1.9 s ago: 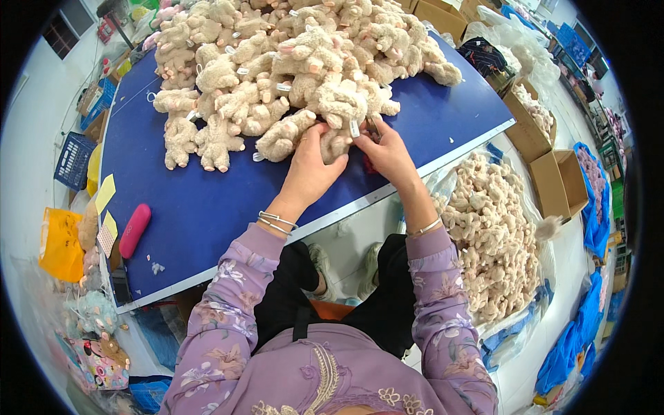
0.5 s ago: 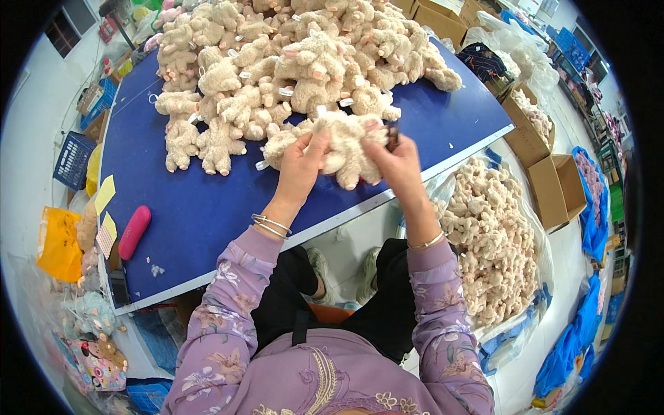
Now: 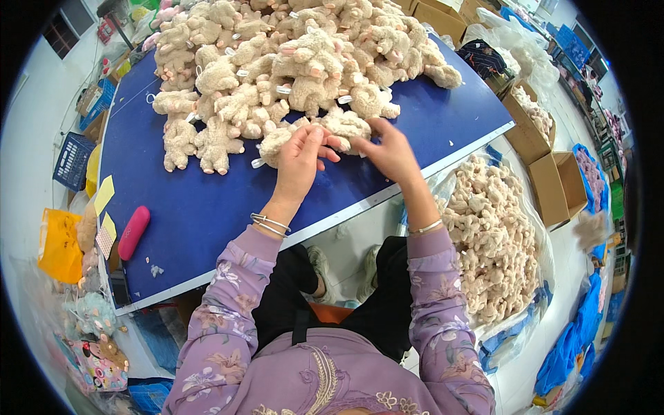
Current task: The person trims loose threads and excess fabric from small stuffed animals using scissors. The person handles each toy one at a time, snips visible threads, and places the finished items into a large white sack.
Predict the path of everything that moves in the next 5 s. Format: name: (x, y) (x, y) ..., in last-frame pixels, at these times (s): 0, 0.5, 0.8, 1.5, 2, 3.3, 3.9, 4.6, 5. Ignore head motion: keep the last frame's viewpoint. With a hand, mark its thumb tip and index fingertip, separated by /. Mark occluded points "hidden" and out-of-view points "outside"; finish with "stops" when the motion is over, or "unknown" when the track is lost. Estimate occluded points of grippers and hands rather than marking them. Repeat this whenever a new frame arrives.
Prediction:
thread snips with magenta cord: (373, 140) (399, 138) (390, 132) (436, 152) (385, 134) (383, 115) (363, 150) (381, 138) (385, 132)
cream plush bunny: (344, 130) (360, 144) (354, 148) (608, 159) hidden hidden hidden hidden hidden
cream plush bunny: (278, 143) (278, 143) (278, 143) (297, 140) (337, 134) hidden hidden hidden hidden
cream plush bunny: (371, 101) (371, 101) (371, 101) (371, 101) (371, 101) (350, 105) (314, 132) (324, 138) (326, 134)
left hand: (316, 129)/(328, 135) (363, 170)/(360, 157) (360, 164)/(360, 179) (301, 135)/(288, 116) (334, 141)/(327, 121) (324, 134)/(332, 131) (299, 127)/(314, 122) (307, 133)/(323, 131) (316, 136)/(320, 130)
right hand: (356, 139)/(369, 125) (396, 113)/(377, 133) (369, 131)/(365, 130) (441, 110)/(422, 113) (357, 139)/(362, 128) (365, 122)/(372, 112) (338, 160)/(338, 143) (356, 144)/(356, 130) (361, 135)/(365, 135)

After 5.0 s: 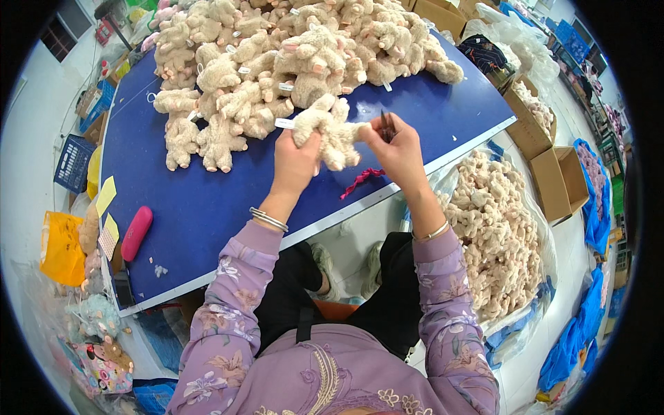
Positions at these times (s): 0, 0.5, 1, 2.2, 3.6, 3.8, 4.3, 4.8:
thread snips with magenta cord: (387, 128) (517, 126) (364, 128) (369, 138) (375, 155) (363, 131) (351, 132) (371, 124)
cream plush bunny: (328, 131) (587, 113) hidden hidden hidden hidden hidden hidden
cream plush bunny: hidden hidden hidden hidden (330, 139) (322, 154) (302, 158) (301, 126)
left hand: (319, 132)/(322, 126) (283, 111)/(278, 101) (297, 156)/(294, 144) (291, 141)/(304, 134) (301, 141)/(305, 136) (290, 135)/(294, 131) (264, 121)/(289, 118) (283, 135)/(298, 139)
right hand: (363, 130)/(368, 130) (549, 129)/(516, 83) (349, 127)/(346, 135) (344, 142)/(341, 133) (358, 121)/(342, 134) (352, 129)/(334, 135) (321, 144)/(329, 127) (347, 129)/(343, 118)

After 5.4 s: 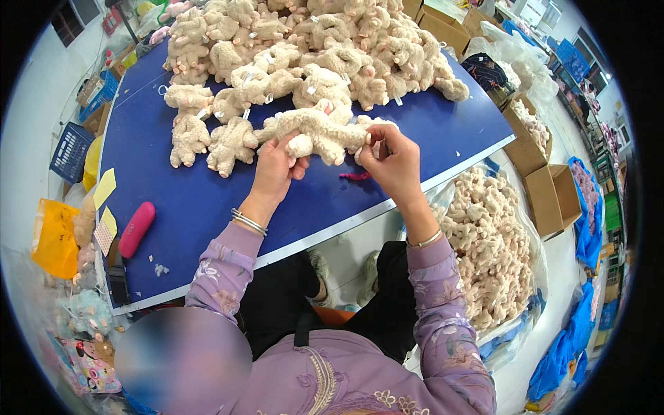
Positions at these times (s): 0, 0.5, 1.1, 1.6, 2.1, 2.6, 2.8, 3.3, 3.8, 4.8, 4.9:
thread snips with magenta cord: (378, 148) (471, 151) (412, 146) (367, 145) (359, 150) (373, 140) (516, 145) (364, 145) (356, 154) (362, 142) (362, 144)
cream plush bunny: (324, 135) (484, 80) hidden hidden hidden hidden hidden hidden hidden hidden hidden
cream plush bunny: (373, 130) (373, 130) (347, 148) (311, 142) (305, 139) (323, 139) (508, 71) hidden hidden hidden hidden
cream plush bunny: (276, 129) (276, 129) (276, 129) (276, 129) (276, 129) (276, 129) (276, 129) (310, 141) (303, 142) (321, 162) (319, 157)
left hand: (294, 135)/(305, 144) (299, 138)/(316, 144) (338, 182)/(333, 143) (295, 135)/(302, 127) (291, 130)/(307, 130) (309, 142)/(310, 133) (271, 123)/(262, 111) (304, 142)/(310, 133) (306, 137)/(316, 136) (320, 169)/(321, 155) (321, 164)/(320, 155)
right hand: (365, 145)/(368, 136) (495, 127)/(469, 101) (357, 151)/(363, 143) (351, 145)/(346, 154) (337, 155)/(341, 148) (356, 142)/(358, 141) (536, 139)/(520, 124) (349, 151)/(346, 150) (329, 165)/(334, 145) (343, 147)/(351, 153) (345, 148)/(353, 155)

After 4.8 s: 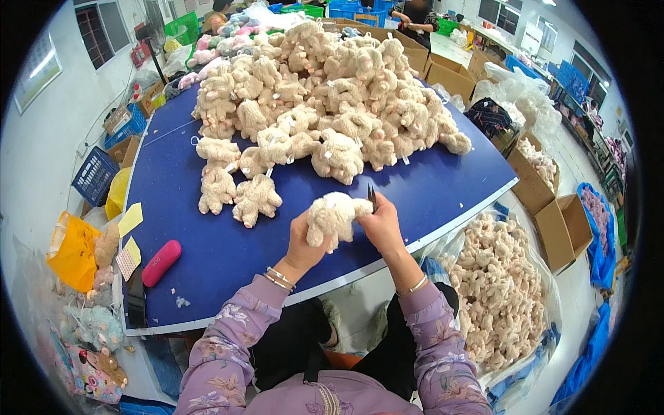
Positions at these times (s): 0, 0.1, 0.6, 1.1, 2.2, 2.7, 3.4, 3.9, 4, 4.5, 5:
thread snips with magenta cord: (371, 199) (371, 201) (371, 205) (358, 218) (382, 203) (389, 200) (367, 207) (360, 223) (356, 225) (377, 194) (433, 191)
cream plush bunny: (334, 218) (333, 214) (331, 206) (318, 196) (340, 200) (549, 230) hidden hidden hidden hidden hidden
cream plush bunny: (256, 199) (256, 199) (256, 199) (256, 199) (256, 199) (300, 201) (336, 212) (318, 196) (319, 197) (327, 198) (403, 160)
left hand: (333, 224)/(334, 212) (334, 220)/(334, 212) (333, 206)/(332, 205) (316, 194)/(321, 193) (333, 209)/(332, 192) (303, 215)/(291, 187) (335, 211)/(336, 202) (303, 189)/(315, 185) (304, 188)/(316, 184) (326, 200)/(330, 195) (315, 190)/(318, 183)
right hand: (354, 205)/(361, 210) (356, 205)/(364, 211) (353, 208)/(357, 212) (340, 219)/(346, 215) (363, 207)/(361, 202) (377, 199)/(371, 202) (351, 211)/(357, 215) (341, 222)/(345, 217) (335, 226)/(344, 214) (360, 197)/(363, 206) (445, 169)/(433, 180)

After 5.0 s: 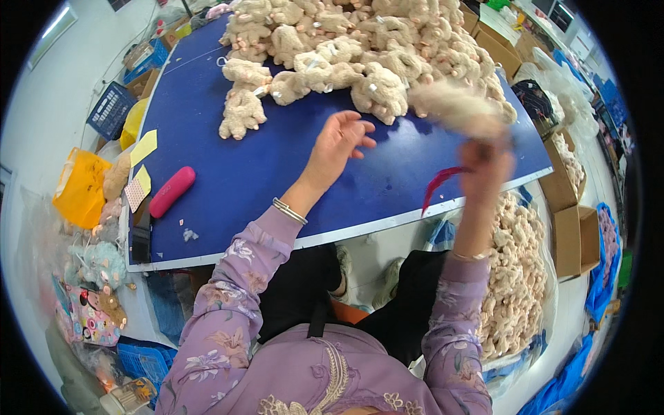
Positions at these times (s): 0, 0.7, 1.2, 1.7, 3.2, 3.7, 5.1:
thread snips with magenta cord: (482, 151) (386, 174) (398, 164) (413, 160) (428, 123) (438, 130) (524, 185)
cream plush bunny: (242, 112) (323, 145) (362, 133) (367, 138) (357, 146) (350, 134) hidden
cream plush bunny: (380, 92) (380, 92) (380, 92) (380, 92) (395, 119) (408, 136) hidden
left hand: (355, 123)/(357, 117) (322, 123)/(325, 117) (343, 118)/(360, 113) (347, 130)/(362, 133) (348, 143)/(333, 122) (340, 126)/(344, 119) (330, 124)/(336, 128)
right hand: (499, 131)/(483, 140) (363, 178)/(367, 167) (374, 159)/(382, 140) (385, 155)/(389, 142) (408, 120)/(404, 128) (422, 127)/(422, 140) (526, 173)/(518, 167)

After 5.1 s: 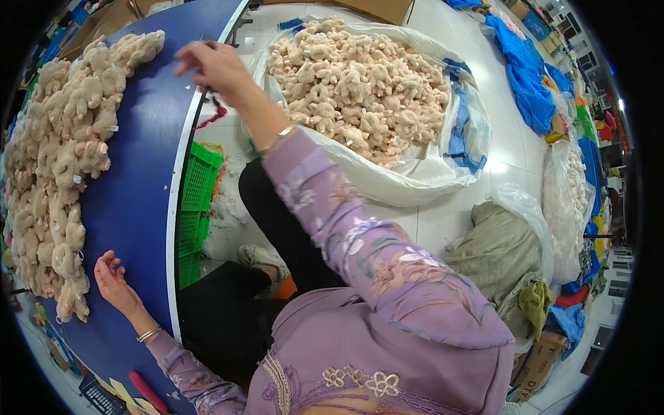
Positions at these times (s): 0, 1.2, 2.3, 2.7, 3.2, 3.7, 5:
thread snips with magenta cord: (207, 57) (211, 170) hidden hidden hidden hidden hidden
large white sack with blue stripes: (365, 104) (331, 104) (351, 129) (356, 141) (334, 117) stops
left hand: (100, 261)/(106, 253) (115, 261)/(125, 261) (109, 257)/(117, 258) (113, 259)/(121, 262) (118, 274)/(125, 280) (125, 285)/(128, 296) (138, 233)/(140, 236)
right hand: (191, 53)/(183, 62) (208, 181)/(212, 181) (472, 201)/(471, 205) (482, 266)/(483, 272) (355, 51)/(361, 54) (360, 147)/(358, 141) (299, 136)/(303, 142)

